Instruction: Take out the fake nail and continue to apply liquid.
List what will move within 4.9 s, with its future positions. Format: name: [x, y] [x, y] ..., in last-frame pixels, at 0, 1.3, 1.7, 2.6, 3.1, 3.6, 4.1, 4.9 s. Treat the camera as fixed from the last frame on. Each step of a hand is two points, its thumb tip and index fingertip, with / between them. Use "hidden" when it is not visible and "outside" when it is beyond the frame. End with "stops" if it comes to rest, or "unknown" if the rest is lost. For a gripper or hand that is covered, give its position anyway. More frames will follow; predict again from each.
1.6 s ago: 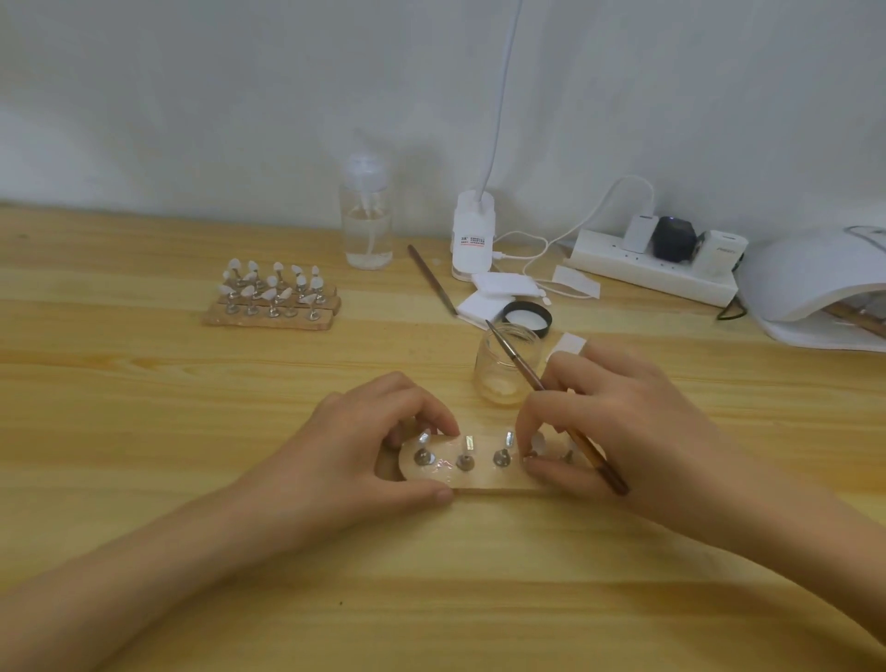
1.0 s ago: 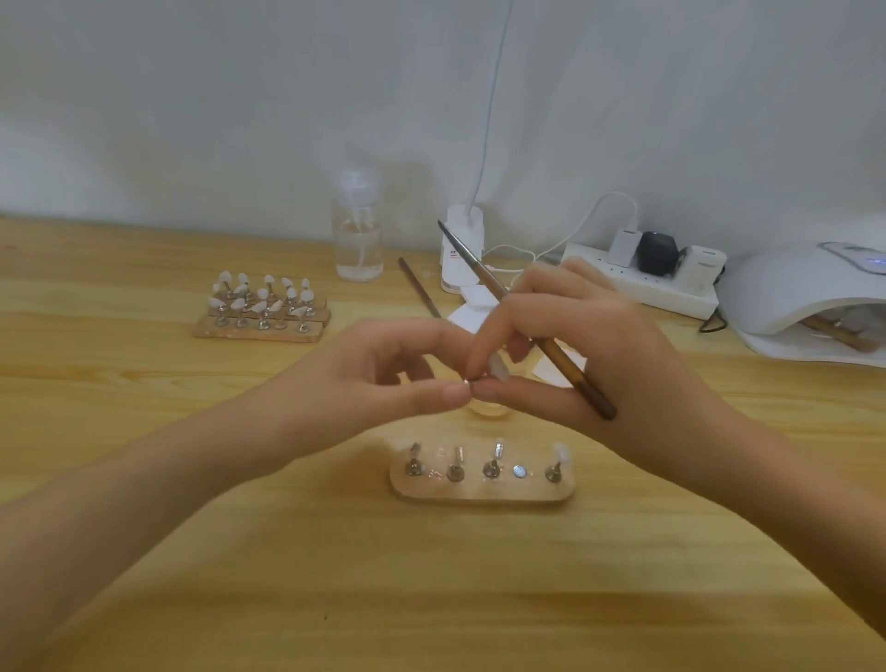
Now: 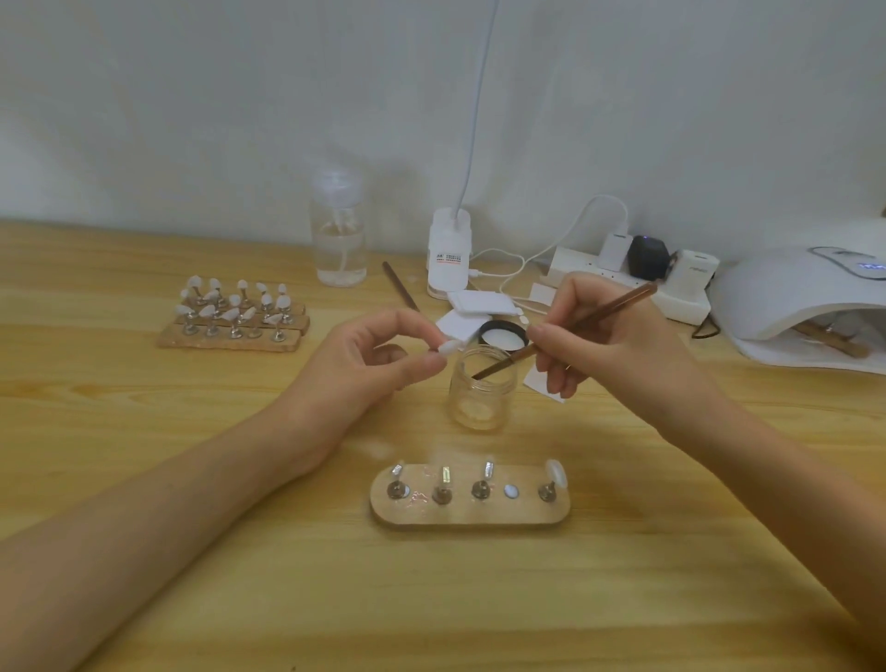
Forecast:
fake nail on small metal holder: [446, 348] [454, 361] [454, 362] [454, 361] [452, 361] [446, 356] [436, 340] [457, 363]
left hand: [451, 356]/[441, 348] [449, 372]/[439, 371] [446, 372]/[439, 371] [448, 371]/[437, 372] [450, 374]/[437, 376] [441, 361]/[438, 360] [431, 340]/[433, 344] [449, 363]/[454, 366]
right hand: [528, 330]/[546, 339] [556, 329]/[567, 344] [555, 331]/[569, 350] [562, 326]/[579, 348] [557, 331]/[571, 350] [571, 325]/[583, 343] [570, 324]/[566, 326] [568, 308]/[578, 332]

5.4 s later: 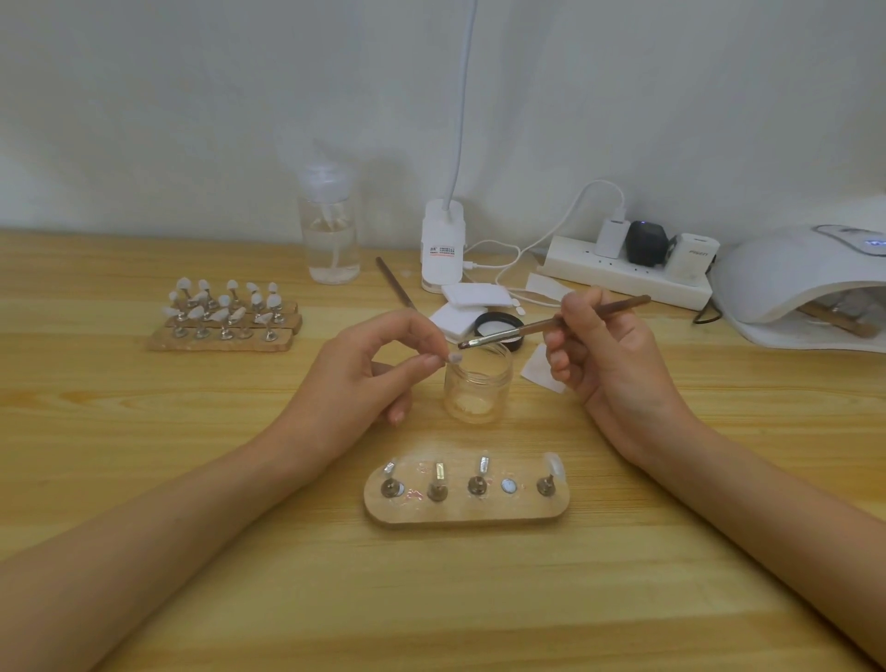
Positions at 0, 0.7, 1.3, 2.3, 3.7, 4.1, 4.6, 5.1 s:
brown-handled nail brush: [554, 323] [550, 327] [558, 325] [560, 331] [620, 282] [596, 311] [590, 318] [555, 328]
fake nail on small metal holder: [451, 358] [449, 358] [450, 360] [453, 364] [448, 357] [451, 357] [444, 349] [430, 338]
left hand: [439, 359]/[446, 363] [439, 359]/[443, 363] [442, 366]/[440, 368] [448, 369]/[440, 371] [446, 357]/[448, 354] [448, 362]/[448, 362] [440, 355]/[432, 351] [430, 347]/[427, 338]
right hand: [567, 295]/[569, 319] [558, 301]/[567, 323] [565, 299]/[577, 324] [562, 304]/[574, 327] [629, 265]/[597, 270] [601, 282]/[610, 305] [580, 289]/[593, 309] [524, 314]/[546, 329]

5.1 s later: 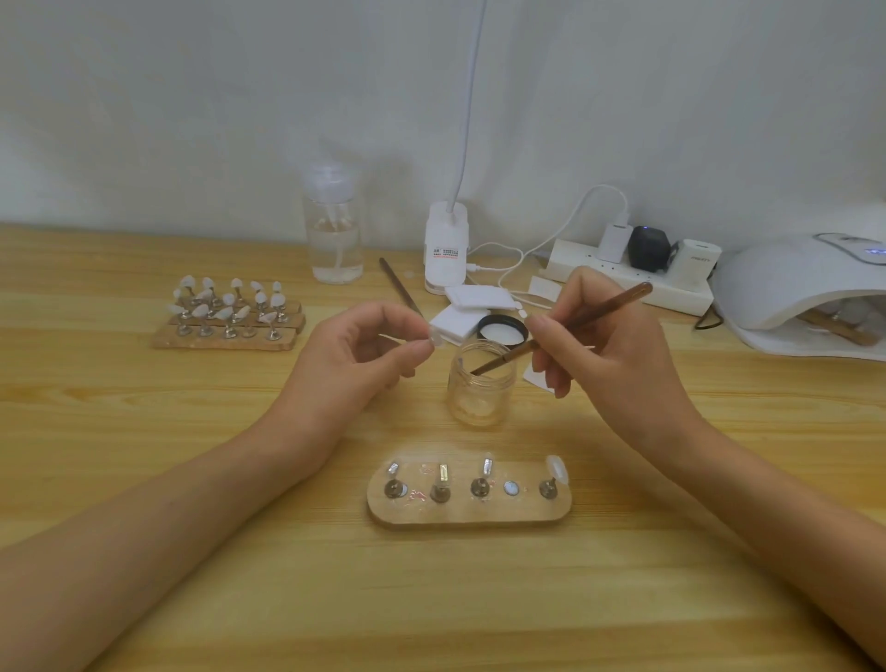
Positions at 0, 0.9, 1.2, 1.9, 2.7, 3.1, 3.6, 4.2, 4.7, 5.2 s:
fake nail on small metal holder: [435, 339] [454, 360] [454, 361] [455, 362] [456, 361] [453, 361] [455, 362] [455, 361] [455, 363] [445, 353]
left hand: [434, 348]/[431, 339] [447, 374]/[443, 366] [448, 375]/[438, 368] [450, 376]/[441, 373] [448, 376]/[443, 372] [450, 377]/[441, 372] [451, 379]/[438, 372] [454, 382]/[441, 371] [459, 383]/[443, 374] [439, 365]/[434, 362]
right hand: [528, 317]/[550, 332] [573, 308]/[585, 335] [568, 312]/[579, 335] [568, 311]/[579, 334] [572, 306]/[583, 331] [566, 309]/[576, 333] [571, 308]/[582, 331] [567, 309]/[578, 332] [573, 307]/[584, 331] [571, 309]/[588, 334]

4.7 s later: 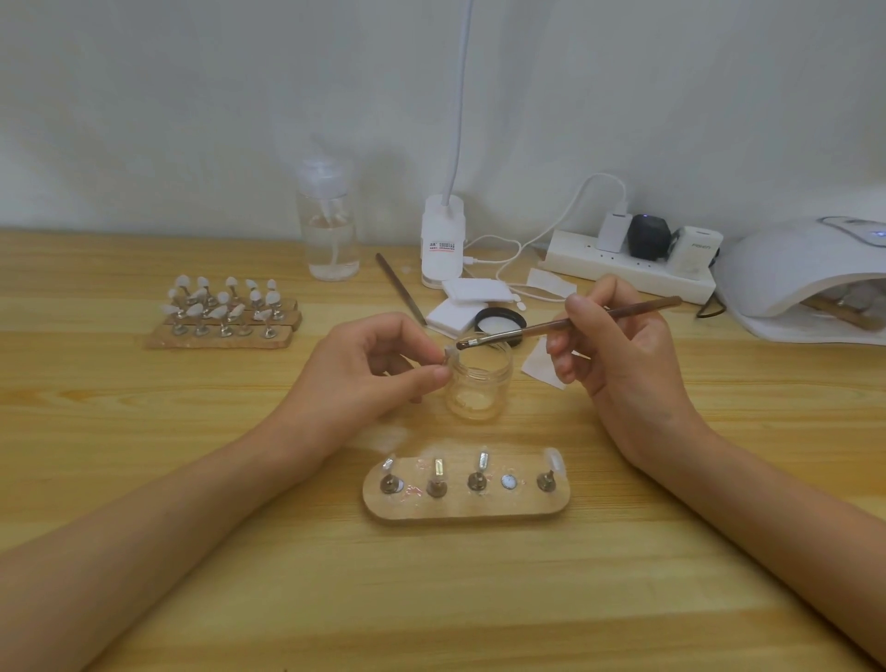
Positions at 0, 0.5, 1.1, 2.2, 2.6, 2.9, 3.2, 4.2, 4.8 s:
brown-handled nail brush: [568, 323] [573, 324] [573, 322] [560, 324] [561, 326] [563, 326] [563, 325] [622, 314] [638, 324]
fake nail on small metal holder: [450, 358] [441, 347] [441, 342] [452, 356] stops
left hand: [454, 377]/[438, 368] [435, 359]/[430, 357] [437, 351]/[438, 341] [446, 359]/[445, 358] [446, 363]/[444, 361] stops
right hand: [569, 298]/[581, 322] [568, 300]/[585, 325] [575, 293]/[587, 321] [564, 298]/[575, 324] [562, 299]/[576, 326] [565, 300]/[577, 325] [567, 298]/[578, 323] [608, 287]/[635, 315] [621, 305]/[635, 310]

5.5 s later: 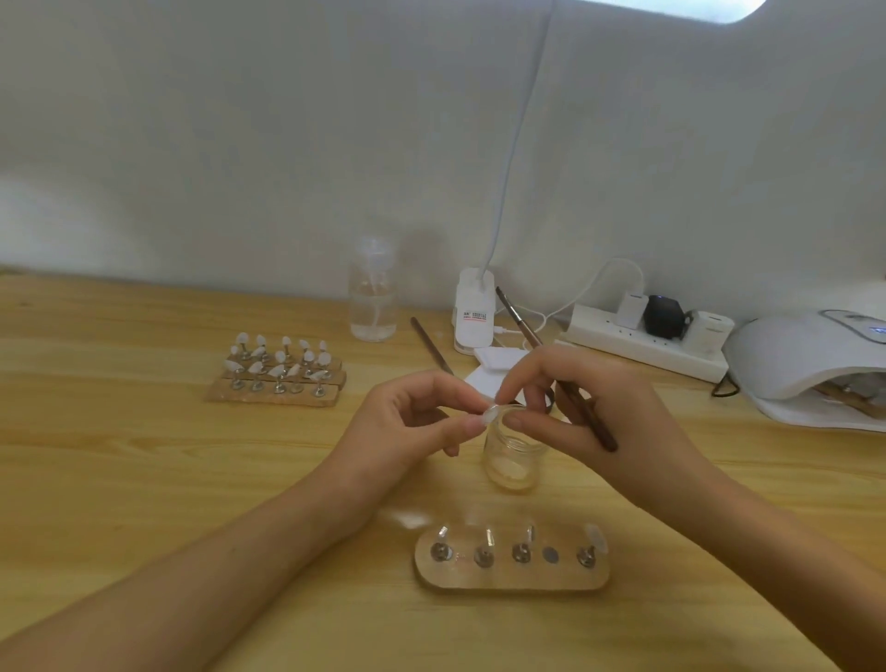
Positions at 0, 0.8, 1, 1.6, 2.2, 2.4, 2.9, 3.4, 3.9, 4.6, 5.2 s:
brown-handled nail brush: [556, 369] [537, 374] [542, 382] [612, 499] [641, 506] [640, 433] [531, 370] [670, 335] [593, 395] [591, 396] [600, 401]
fake nail on small metal holder: [490, 414] [484, 409] [488, 414] [554, 545] stops
fake nail on small metal holder: [591, 549] [591, 549] [591, 549] [591, 549] [593, 554] [592, 475] [478, 412] [467, 383] [481, 404] [488, 413] [489, 423]
left hand: [492, 426]/[491, 412] [481, 417]/[487, 411] [473, 394]/[493, 409] [443, 373]/[460, 416] [451, 379]/[457, 428] [457, 382]/[462, 433] [491, 413]/[501, 417] [465, 390]/[476, 398] [485, 422]/[484, 410] [500, 430]/[493, 419] [485, 435]/[479, 427]
right hand: [502, 419]/[503, 406] [482, 422]/[480, 404] [488, 426]/[487, 417] [548, 561]/[555, 546] [564, 573]/[600, 565] [572, 493]/[593, 483] [465, 428]/[481, 410] [652, 292]/[599, 328] [560, 382]/[585, 394] [568, 380]/[588, 393] [602, 374]/[620, 399]

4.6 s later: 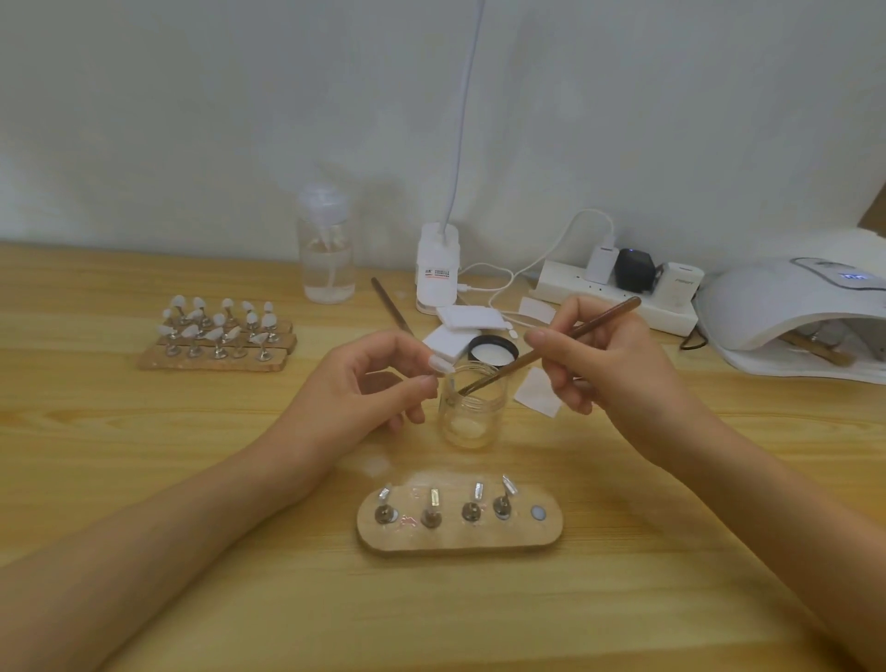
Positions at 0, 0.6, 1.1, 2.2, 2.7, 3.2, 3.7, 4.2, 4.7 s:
fake nail on small metal holder: [439, 369] [444, 380] stops
left hand: [451, 386]/[443, 375] [438, 393]/[431, 385] stops
right hand: [524, 331]/[546, 345] [562, 325]/[580, 351] [558, 328]/[570, 354] [552, 329]/[570, 357] [557, 327]/[578, 353] [551, 330]/[574, 355] [557, 326]/[578, 356] [561, 329]/[576, 356] [552, 329]/[577, 359]

